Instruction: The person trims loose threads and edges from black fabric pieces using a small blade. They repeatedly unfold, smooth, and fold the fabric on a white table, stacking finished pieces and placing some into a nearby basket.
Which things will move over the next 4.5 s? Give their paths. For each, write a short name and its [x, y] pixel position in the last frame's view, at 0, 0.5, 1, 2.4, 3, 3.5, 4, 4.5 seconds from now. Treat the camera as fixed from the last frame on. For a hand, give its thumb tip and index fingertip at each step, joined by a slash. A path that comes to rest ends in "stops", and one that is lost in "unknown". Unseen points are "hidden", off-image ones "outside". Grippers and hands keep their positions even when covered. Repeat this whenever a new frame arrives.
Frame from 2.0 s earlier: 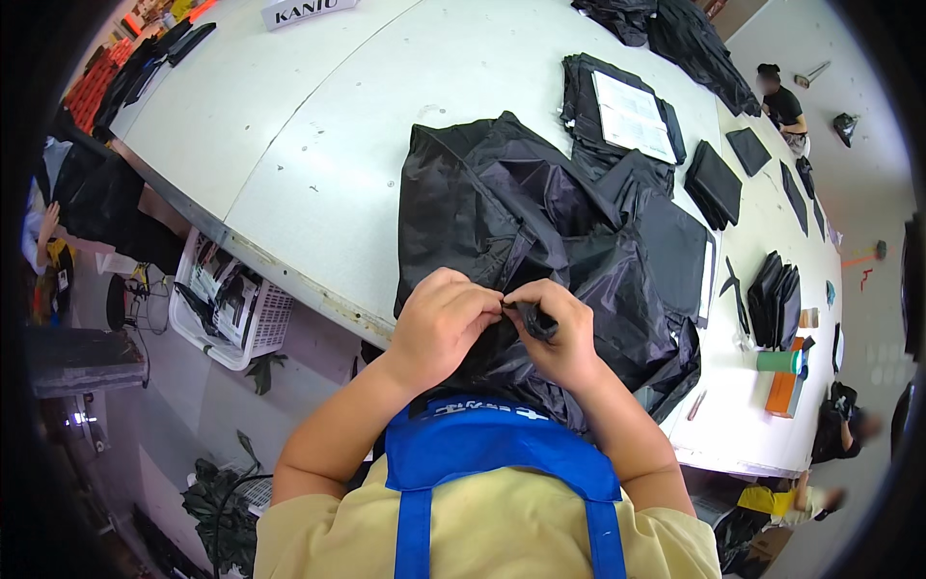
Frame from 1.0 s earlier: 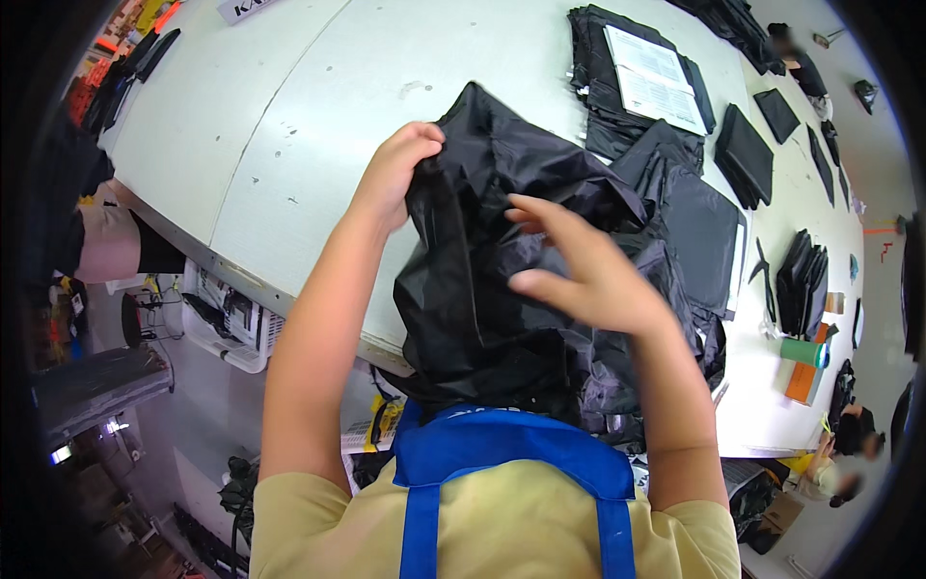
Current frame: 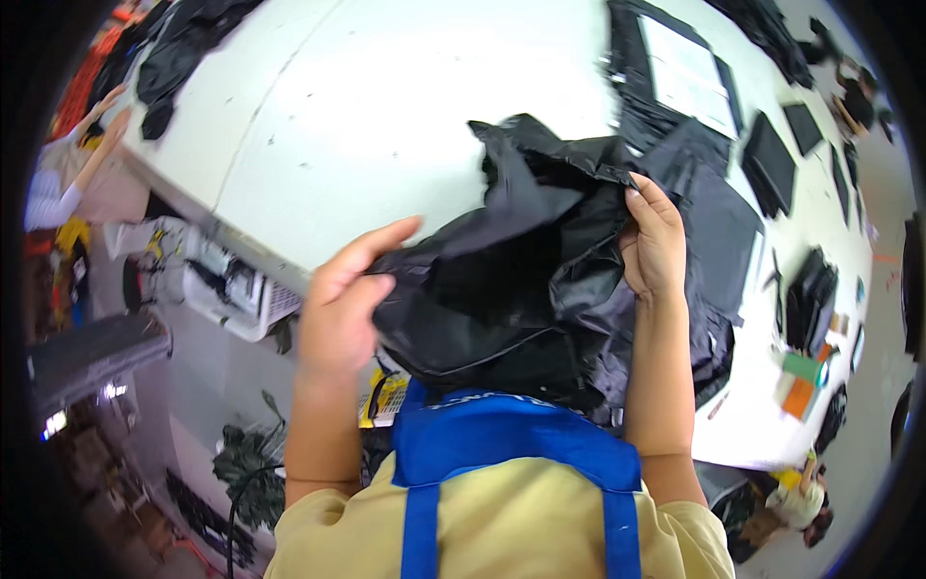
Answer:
black nylon jacket: [535, 275] [635, 318] [617, 320] [670, 347] [656, 358] [658, 364] [662, 362] [665, 361]
small thread snips: [719, 404] [719, 404] [719, 404] [642, 391] [621, 424] [601, 387] stops
left hand: [387, 287]/[416, 230] [331, 251]/[343, 210] [403, 286]/[413, 259] [604, 397]/[620, 347] [576, 405]/[590, 371] [578, 400]/[575, 369] stops
right hand: [628, 190]/[614, 171] [769, 254]/[746, 250] [680, 325]/[687, 305] [613, 399]/[631, 371] [596, 408]/[609, 411] [592, 411]/[612, 374] [592, 405]/[607, 377] [585, 406]/[606, 369]

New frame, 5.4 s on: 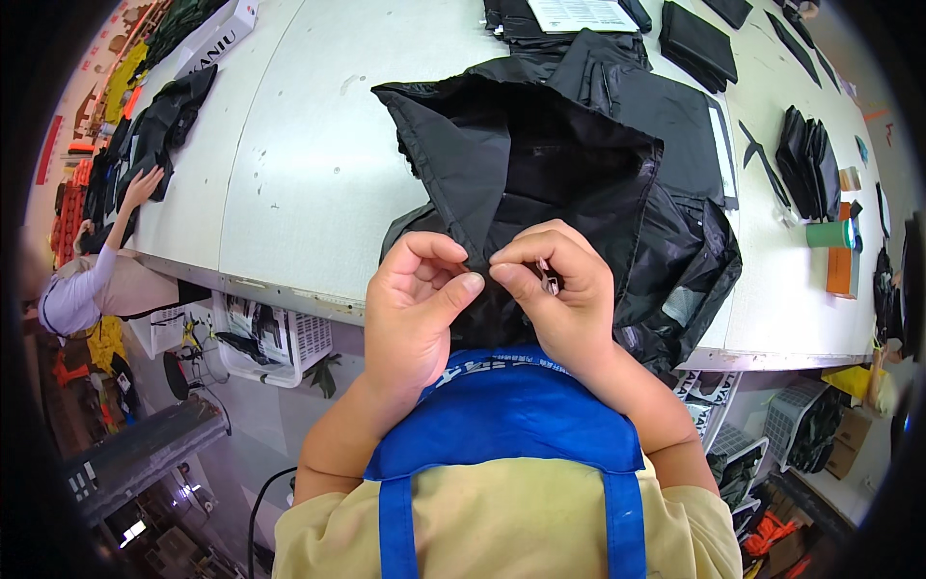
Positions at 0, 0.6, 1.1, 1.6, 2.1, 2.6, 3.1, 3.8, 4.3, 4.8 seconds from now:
black nylon jacket: [557, 210] [549, 207] [544, 213] [475, 206] [444, 229] [465, 259] [542, 275] [531, 240] [543, 237] [558, 233]
small thread snips: [547, 278] [756, 235] hidden hidden hidden hidden hidden [740, 234] stops
left hand: [476, 282]/[455, 253] [488, 318]/[521, 238] [395, 160]/[379, 148] [266, 82]/[278, 105] [275, 94]/[301, 91] [324, 173]/[336, 93] [249, 84]/[274, 6] [305, 190]/[284, 190] [629, 339]/[640, 331] [611, 290]/[605, 282]
right hand: [495, 275]/[499, 263] [753, 239]/[762, 244] [657, 314]/[652, 304] [428, 189]/[438, 158] [408, 317]/[410, 286] [403, 255]/[418, 226] [547, 249]/[560, 257] [663, 322]/[668, 314] [675, 306]/[672, 298] [657, 312]/[655, 305]

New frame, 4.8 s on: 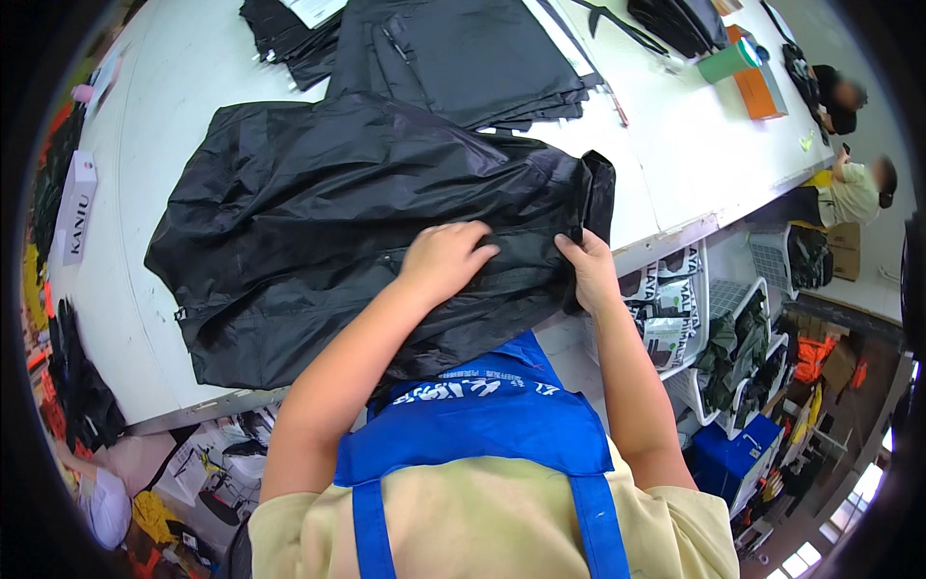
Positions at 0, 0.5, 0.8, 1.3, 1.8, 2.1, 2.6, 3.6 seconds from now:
black nylon jacket: [383, 232] [367, 233] [364, 227] [366, 234] [346, 247] [344, 241] [350, 232] [315, 271]
left hand: [491, 245]/[482, 239] [397, 264]/[391, 260] [400, 264]/[386, 262] [317, 295]/[311, 284] [258, 341]/[259, 335] [264, 348]/[264, 343] [266, 350]/[256, 345] [160, 285]/[169, 263]
right hand: [557, 238]/[553, 231] [562, 225]/[560, 218] [564, 229]/[564, 222] [622, 157]/[648, 158] [368, 272]/[368, 261] [374, 271]/[378, 262] [369, 271]/[376, 262] [475, 242]/[495, 227]

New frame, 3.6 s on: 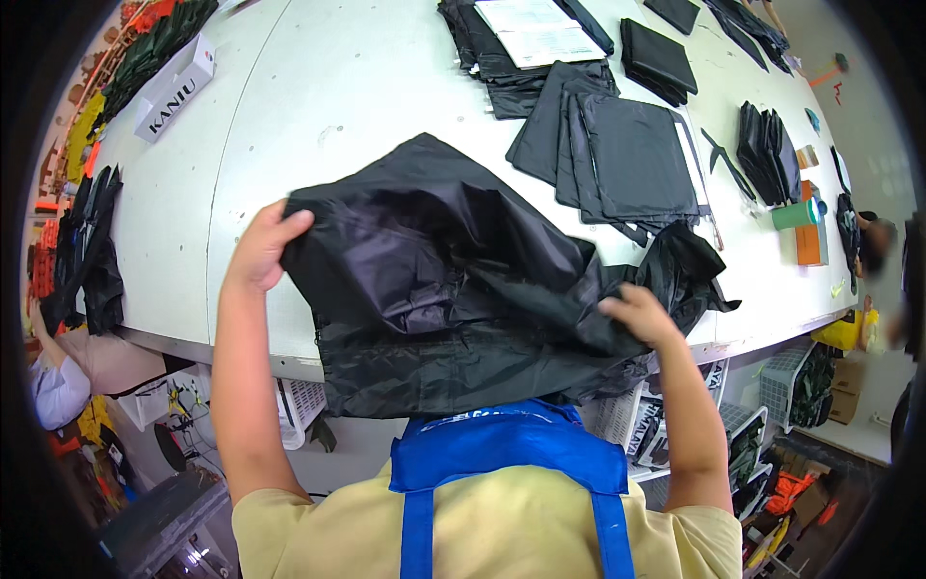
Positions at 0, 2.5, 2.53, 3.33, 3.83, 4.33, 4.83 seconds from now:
black nylon jacket: [485, 282] [478, 156] [478, 155] [493, 119] [474, 150] [476, 161] [514, 198]
left hand: [306, 217]/[318, 201] [252, 280]/[242, 279] [259, 273]/[246, 267] [439, 279]/[442, 257] [394, 317]/[396, 299] [368, 332]/[363, 299] [467, 349]/[464, 332]
right hand: [604, 307]/[613, 300] [620, 394]/[619, 385] [623, 393]/[623, 384] [635, 94]/[623, 101] [706, 158]/[705, 130] [645, 177]/[622, 179] [685, 254]/[697, 224]

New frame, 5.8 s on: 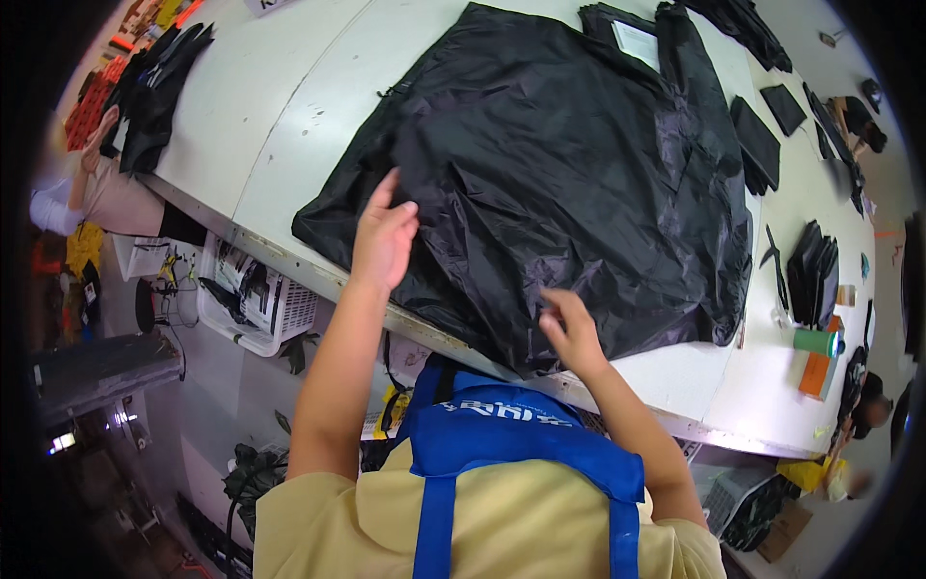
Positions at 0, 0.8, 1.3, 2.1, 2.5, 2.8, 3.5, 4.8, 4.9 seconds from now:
black nylon jacket: [543, 188] [622, 203] [682, 221] [681, 211] [679, 217] [682, 216] [685, 222] [624, 204] [613, 202]
small thread snips: [742, 333] [742, 333] [737, 326] [674, 302] [672, 307] [723, 306] [678, 320] [714, 376] [714, 376]
left hand: [411, 208]/[405, 172] [621, 264]/[611, 184] [629, 255]/[632, 214] [659, 294]/[664, 248] [659, 298]/[662, 249] [656, 294]/[658, 243] [660, 308]/[667, 261] [590, 364]/[626, 357] [574, 352]/[594, 341]
right hand: [545, 319]/[543, 292] [662, 276]/[666, 266] [737, 337]/[737, 340] [663, 321]/[691, 286] [660, 322]/[685, 293] [700, 315]/[708, 299] [664, 338]/[685, 311] [598, 287]/[617, 281] [608, 274]/[629, 278]

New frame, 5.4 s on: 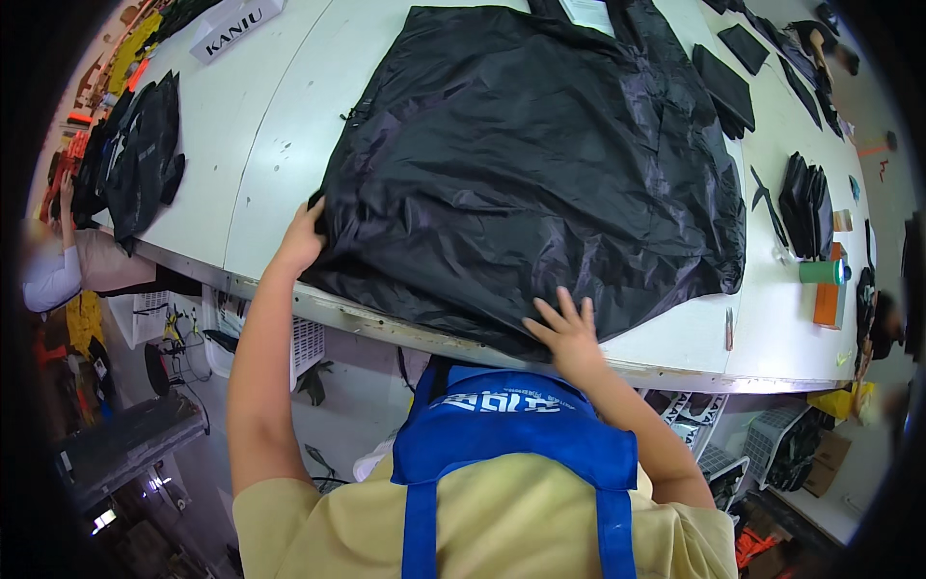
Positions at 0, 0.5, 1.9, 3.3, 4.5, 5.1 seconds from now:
black nylon jacket: [528, 181] [513, 190] [511, 181] [571, 204] [556, 206] [542, 217]
left hand: [330, 244]/[334, 207] [306, 265]/[301, 242] [349, 147]/[355, 159] [318, 324]/[328, 303] [324, 244]/[320, 248] [399, 155]/[402, 129]
right hand: [550, 347]/[528, 320] [577, 298]/[601, 271] unknown

